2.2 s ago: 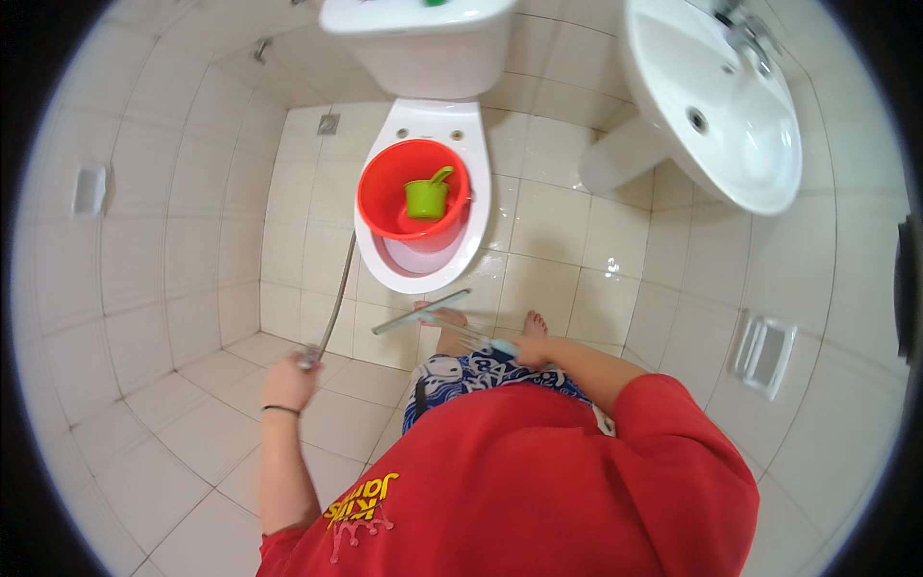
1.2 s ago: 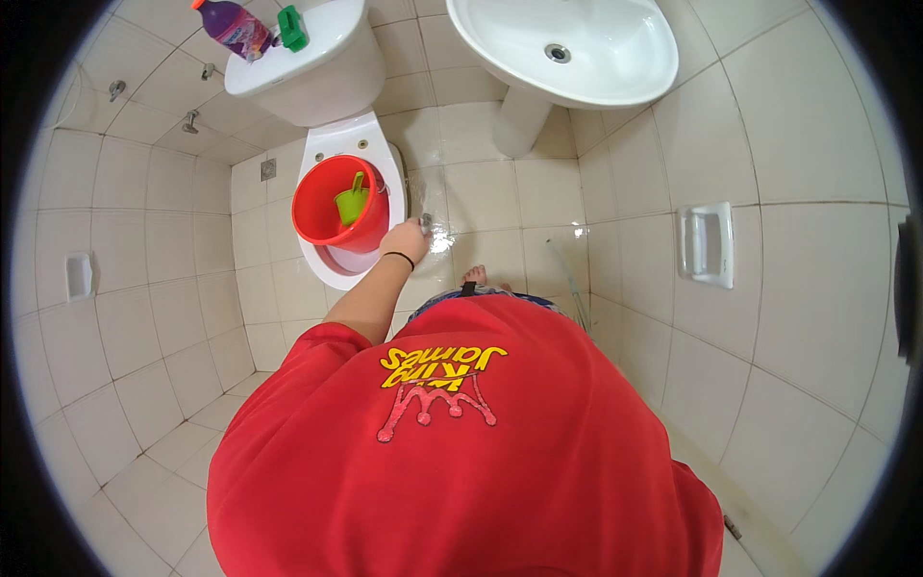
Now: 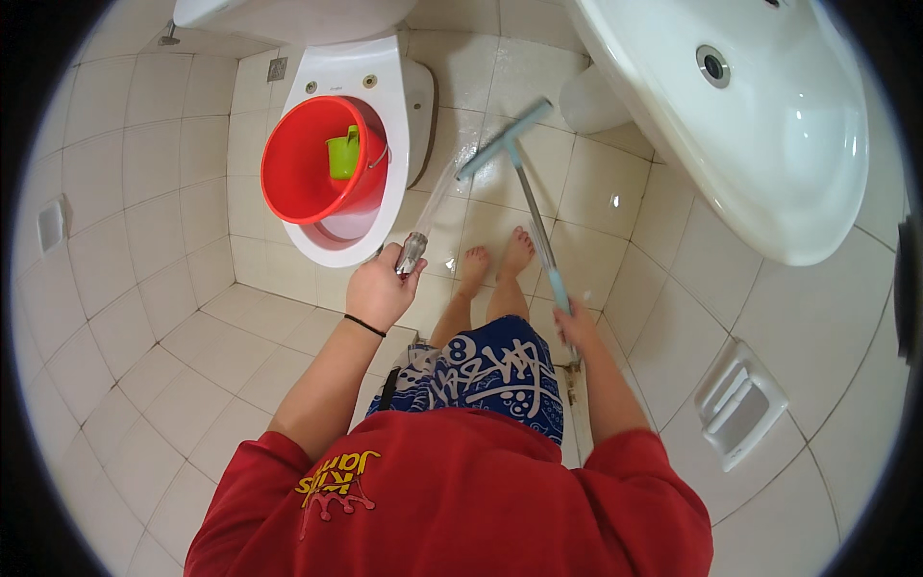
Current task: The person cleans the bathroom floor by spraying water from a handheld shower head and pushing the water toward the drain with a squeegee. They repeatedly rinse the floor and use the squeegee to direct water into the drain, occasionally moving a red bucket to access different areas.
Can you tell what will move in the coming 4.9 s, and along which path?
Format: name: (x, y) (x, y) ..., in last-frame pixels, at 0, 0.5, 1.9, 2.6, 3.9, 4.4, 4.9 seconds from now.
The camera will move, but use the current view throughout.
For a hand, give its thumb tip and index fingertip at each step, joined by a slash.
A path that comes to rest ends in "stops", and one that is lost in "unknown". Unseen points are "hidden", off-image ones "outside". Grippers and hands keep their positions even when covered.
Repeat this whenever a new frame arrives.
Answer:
chrome handheld sprayer with hose: (411, 254) (403, 258) (326, 159) (313, 145) (442, 231) (572, 238) (594, 207)
light blue floor squeegee: (535, 213) (512, 163) (446, 97) (417, 89) (540, 232) (579, 333) (551, 323)
left hand: (421, 264)/(401, 264) (415, 266)/(395, 270) (341, 158)/(332, 166) (327, 144)/(316, 158) (451, 244)/(418, 234) (578, 257)/(554, 241) (603, 222)/(581, 218)
right hand: (557, 308)/(564, 295) (530, 229)/(534, 234) (410, 127)/(408, 134) (379, 122)/(376, 125) (544, 311)/(543, 305) (554, 378)/(555, 370) (519, 370)/(525, 363)

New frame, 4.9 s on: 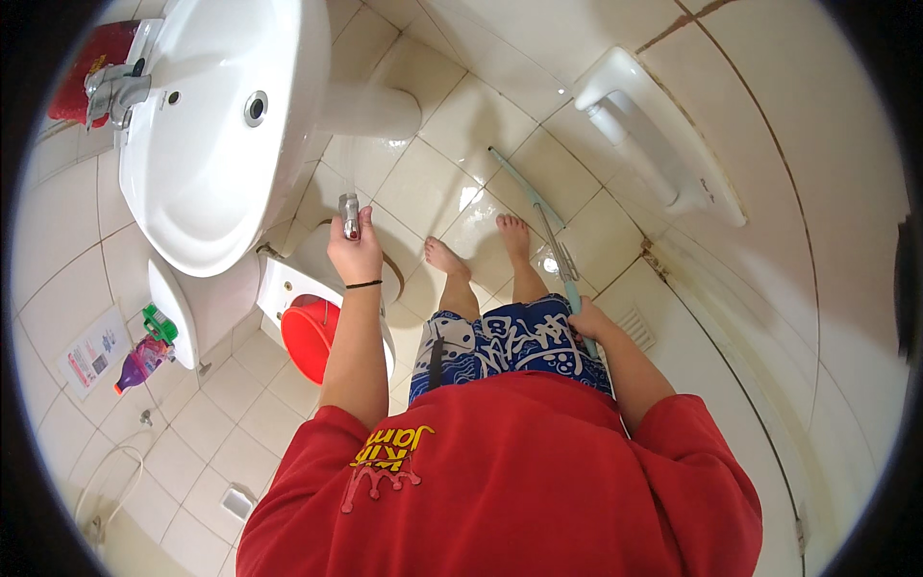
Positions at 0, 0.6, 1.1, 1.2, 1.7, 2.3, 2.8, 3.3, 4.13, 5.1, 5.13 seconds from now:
chrome handheld sprayer with hose: (349, 215) (363, 232) (348, 238) (348, 238) (354, 247) (348, 268) (335, 277) (339, 284) (345, 299) (308, 386) (308, 385)
light blue floor squeegee: (557, 251) (560, 251) (560, 251) (560, 250) (564, 241) (467, 121) (434, 117) (425, 103) (454, 108) (409, 219) (407, 218)
left hand: (369, 208)/(359, 228) (377, 226)/(368, 238) (363, 230)/(356, 236) (364, 231)/(358, 237) (370, 240)/(361, 251) (366, 260)/(357, 268) (351, 265)/(344, 275) (353, 270)/(347, 282) (360, 288)/(354, 297) (312, 379)/(315, 384) (312, 379)/(314, 383)
right hand: (570, 320)/(578, 304) (574, 320)/(583, 305) (576, 321)/(584, 308) (577, 321)/(585, 308) (594, 315)/(601, 306) (492, 175)/(502, 180) (453, 156)/(463, 152) (444, 138)/(450, 138) (477, 147)/(486, 143) (432, 278)/(441, 258) (429, 275)/(440, 255)

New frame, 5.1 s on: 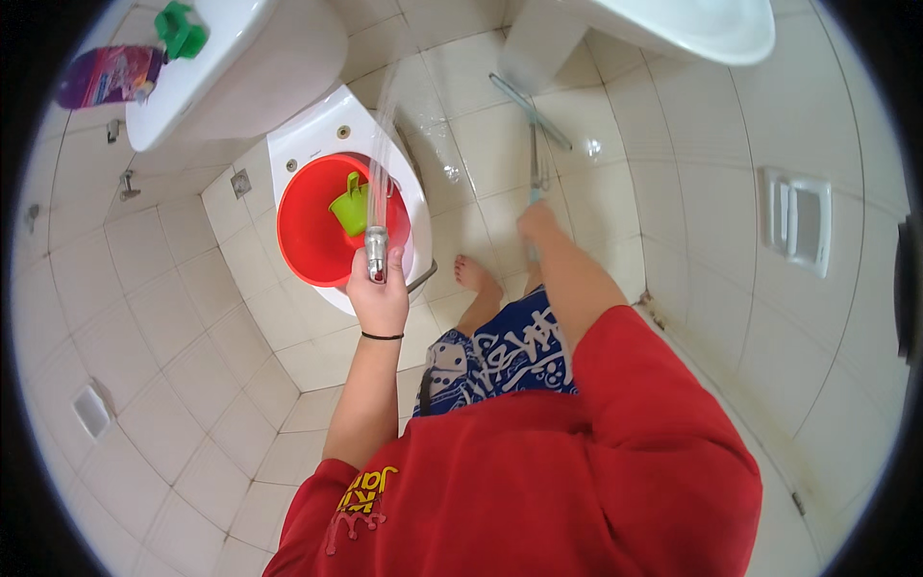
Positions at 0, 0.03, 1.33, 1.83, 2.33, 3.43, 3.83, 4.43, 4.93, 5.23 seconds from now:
chrome handheld sprayer with hose: (376, 254) (377, 252) (360, 213) (372, 204) (399, 239) (459, 360) (504, 306) (511, 308) (472, 318) (471, 319)
light blue floor squeegee: (535, 162) (529, 159) (401, 119) (476, 100) (460, 117) (566, 184) (471, 94) (437, 88) (514, 107) (391, 79)
left hand: (399, 244)/(387, 256) (399, 244)/(387, 254) (376, 201)/(371, 214) (388, 193)/(382, 207) (418, 232)/(411, 240) (472, 356)/(465, 369) (516, 299)/(508, 314) (524, 298)/(517, 316) (483, 309)/(477, 327) (483, 306)/(478, 324)
right hand: (521, 225)/(533, 213) (516, 221)/(529, 210) (399, 167)/(401, 168) (467, 156)/(473, 156) (495, 170)/(495, 166) (616, 232)/(626, 236) (513, 125)/(533, 137) (484, 102)/(501, 108) (574, 137)/(588, 140) (437, 88)/(451, 83)

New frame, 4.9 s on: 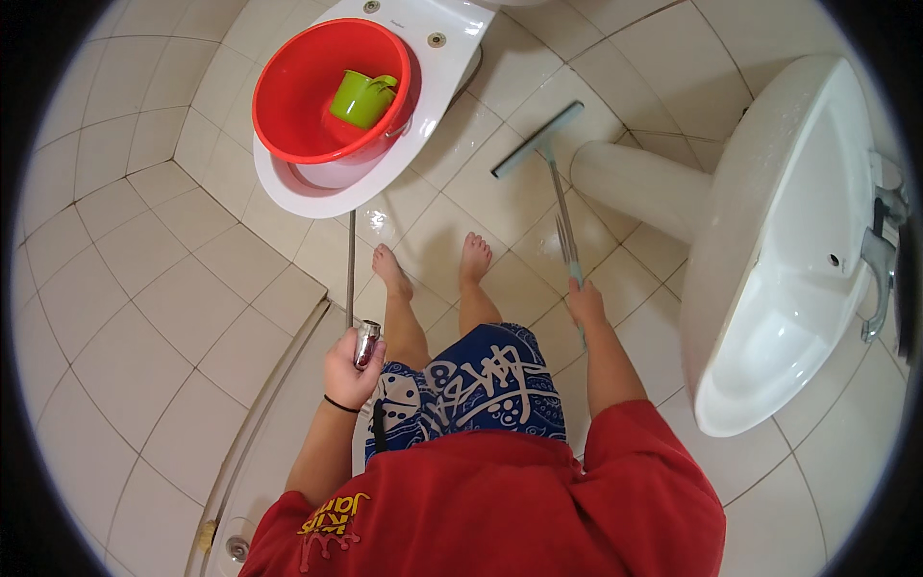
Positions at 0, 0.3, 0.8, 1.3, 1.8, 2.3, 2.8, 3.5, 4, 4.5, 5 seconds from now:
chrome handheld sprayer with hose: (366, 343) (365, 345) (341, 347) (351, 346) (346, 368) (248, 421) (53, 424) (163, 268) (188, 234) (192, 258) (177, 284)
light blue floor squeegee: (562, 209) (518, 88) (566, 211) (541, 131) (484, 239) (558, 342) (586, 378) (558, 342) (498, 314) (458, 315) (566, 177)
left hand: (381, 346)/(364, 354) (382, 344)/(366, 353) (356, 344)/(344, 352) (367, 343)/(357, 348) (362, 369)/(347, 374) (262, 424)/(259, 418) (58, 419)/(64, 404) (174, 279)/(167, 279) (196, 250)/(189, 248) (200, 276)/(196, 269) (186, 297)/(182, 292)
right hand: (573, 279)/(578, 288) (536, 136)/(548, 143) (569, 274)/(575, 282) (563, 204)/(581, 194) (490, 308)/(500, 300) (551, 389)/(551, 386) (557, 415)/(555, 418) (498, 362)/(502, 357) (438, 380)/(453, 372) (404, 395)/(421, 387) (538, 223)/(542, 221)

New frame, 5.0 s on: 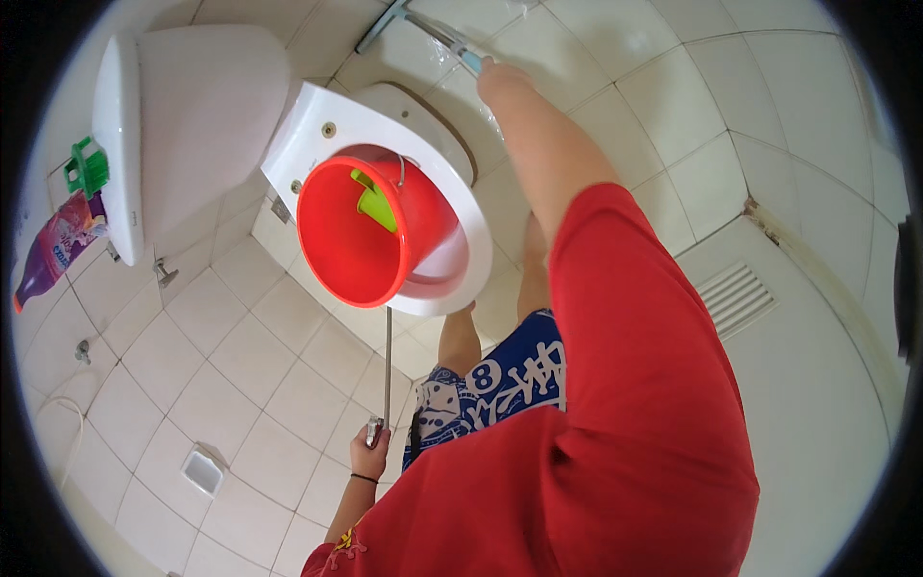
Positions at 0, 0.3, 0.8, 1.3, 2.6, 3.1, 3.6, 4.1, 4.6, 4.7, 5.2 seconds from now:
chrome handheld sprayer with hose: (374, 431) (389, 425) (368, 418) (301, 386) (284, 368) (275, 312) (284, 284) (252, 339) (260, 322) (259, 308) (252, 295)
light blue floor squeegee: (438, 35) (524, 125) (512, 72) (537, 259) (654, 121) (494, 326) (499, 354) (713, 156) (614, 215) (573, 243) (426, 366)
left hand: (387, 432)/(384, 432) (402, 425)/(399, 426) (380, 419)/(376, 421) (312, 389)/(311, 389) (295, 373)/(291, 377) (280, 322)/(278, 318) (289, 294)/(286, 281) (260, 347)/(257, 347) (266, 331)/(261, 326) (265, 316)/(260, 310) (258, 305)/(253, 301)
right hand: (488, 73)/(494, 68) (579, 214)/(584, 192) (555, 132)/(561, 123) (540, 353)/(550, 342) (634, 188)/(644, 188) (473, 387)/(484, 382) (463, 420)/(478, 420) (698, 206)/(701, 208) (567, 281)/(583, 280) (524, 313)/(536, 312) (392, 422)/(405, 418)

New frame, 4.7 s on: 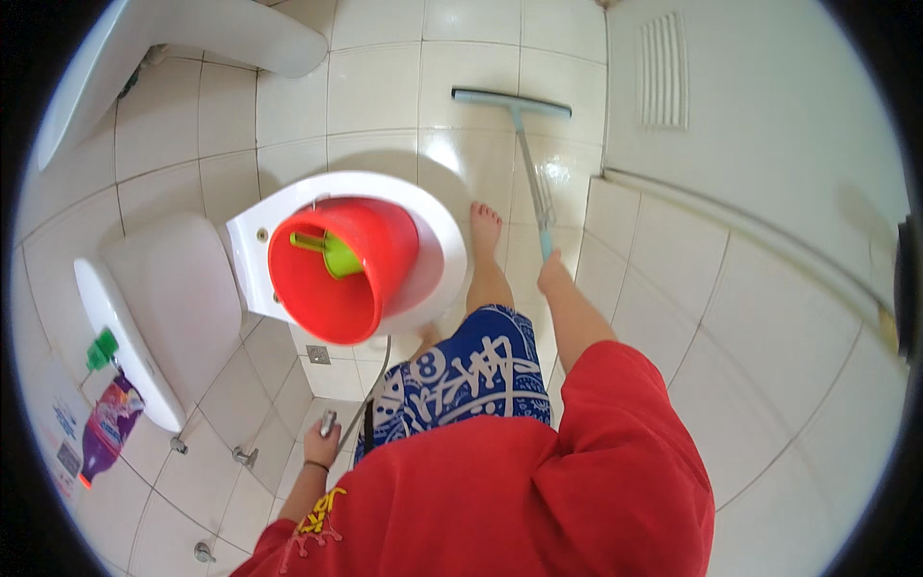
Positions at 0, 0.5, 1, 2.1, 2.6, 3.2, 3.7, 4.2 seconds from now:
chrome handheld sprayer with hose: (327, 423) (316, 416) (319, 410) (302, 431) (326, 417) (352, 442) (339, 407) (292, 398)
light blue floor squeegee: (531, 176) (513, 377) (566, 114) (526, 293) (525, 252) (501, 295) (538, 231) (439, 395)
left hand: (337, 426)/(331, 425) (326, 422)/(321, 422) (331, 411)/(327, 412) (311, 434)/(303, 433) (335, 422)/(326, 421) (361, 445)/(351, 443) (349, 411)/(339, 409) (299, 407)/(291, 400)
right hand: (547, 260)/(558, 254) (522, 449)/(533, 438) (578, 202)/(592, 193) (510, 371)/(525, 361) (526, 330)/(539, 319) (518, 368)/(526, 356) (519, 291)/(526, 288) (434, 464)/(439, 462)

